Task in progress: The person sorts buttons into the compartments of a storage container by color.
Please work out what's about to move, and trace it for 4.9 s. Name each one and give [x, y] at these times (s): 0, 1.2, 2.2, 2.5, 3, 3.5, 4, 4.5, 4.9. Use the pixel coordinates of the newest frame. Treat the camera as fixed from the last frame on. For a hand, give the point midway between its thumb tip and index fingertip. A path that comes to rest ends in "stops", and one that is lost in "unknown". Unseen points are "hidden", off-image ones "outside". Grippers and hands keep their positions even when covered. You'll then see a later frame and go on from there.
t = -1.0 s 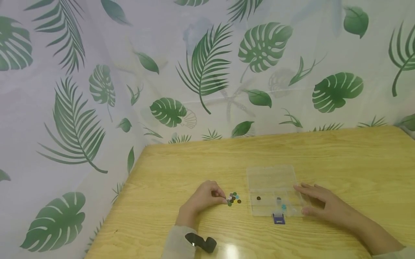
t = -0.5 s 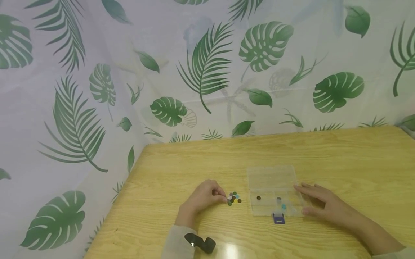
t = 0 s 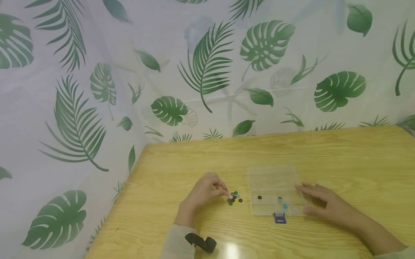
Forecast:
small pale gray button: [228, 192] [267, 190] [280, 199] stops
left hand: [233, 187] [268, 184] [279, 185] [269, 183] [246, 181] [233, 185] [234, 193] stops

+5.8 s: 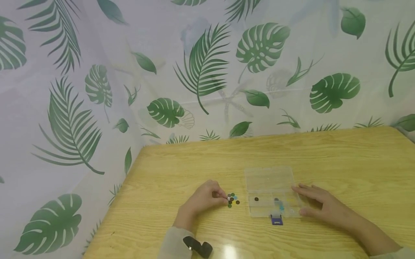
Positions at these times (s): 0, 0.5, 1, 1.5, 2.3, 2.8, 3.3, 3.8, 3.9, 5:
blue-gray button: [228, 199] [233, 194] [256, 191] [276, 192] [280, 199] stops
left hand: [233, 194] [237, 189] [258, 187] [275, 187] [269, 186] [254, 186] [240, 188] [235, 197] [235, 197] [238, 199]

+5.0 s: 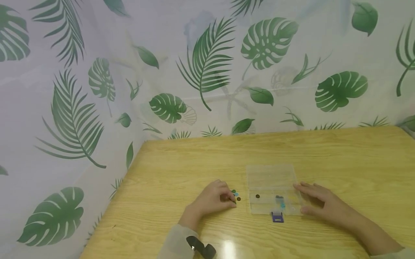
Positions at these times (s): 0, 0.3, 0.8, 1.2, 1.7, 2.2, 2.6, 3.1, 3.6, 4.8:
green button: [235, 203] [235, 203] [235, 204] [245, 201] [257, 201] [258, 207] stops
left hand: [239, 197] [240, 198] [239, 199] [247, 196] [258, 196] [258, 195] [248, 190] [230, 184] [236, 191] [234, 191]

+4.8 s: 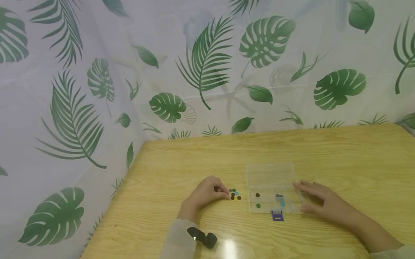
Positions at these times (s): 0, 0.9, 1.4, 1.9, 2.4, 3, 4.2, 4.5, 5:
white button: [230, 194] [235, 190] [250, 188] [275, 191] [295, 197] hidden hidden hidden hidden
left hand: [234, 190] [239, 185] [252, 184] [274, 188] [294, 193] [290, 191] [242, 181] [235, 181] [237, 184]

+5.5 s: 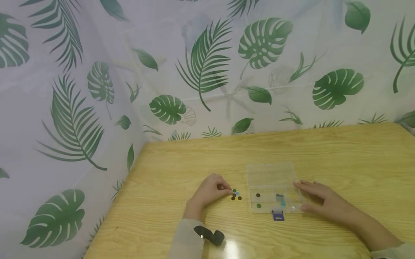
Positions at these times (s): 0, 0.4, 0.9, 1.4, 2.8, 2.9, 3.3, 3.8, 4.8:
gray button: [231, 190] [231, 190] [233, 185] [238, 184] [284, 193] stops
left hand: [236, 186] [236, 186] [237, 182] [242, 181] [281, 184] [279, 184] [267, 183] [249, 181] [239, 186]

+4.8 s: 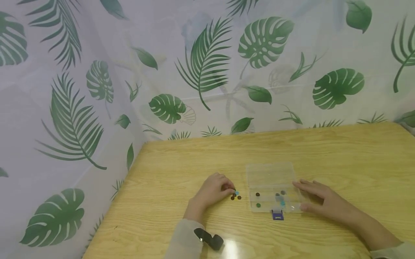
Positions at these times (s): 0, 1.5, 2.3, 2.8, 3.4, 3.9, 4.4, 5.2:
green button: [234, 190] [244, 191] [257, 209] stops
dark brown button: [233, 198] [233, 198] [233, 198] [233, 198] [233, 198] [234, 196] [233, 196] [240, 187]
left hand: [239, 185] [247, 187] [259, 192] [244, 186] [237, 190] [238, 192] [238, 192] [244, 185]

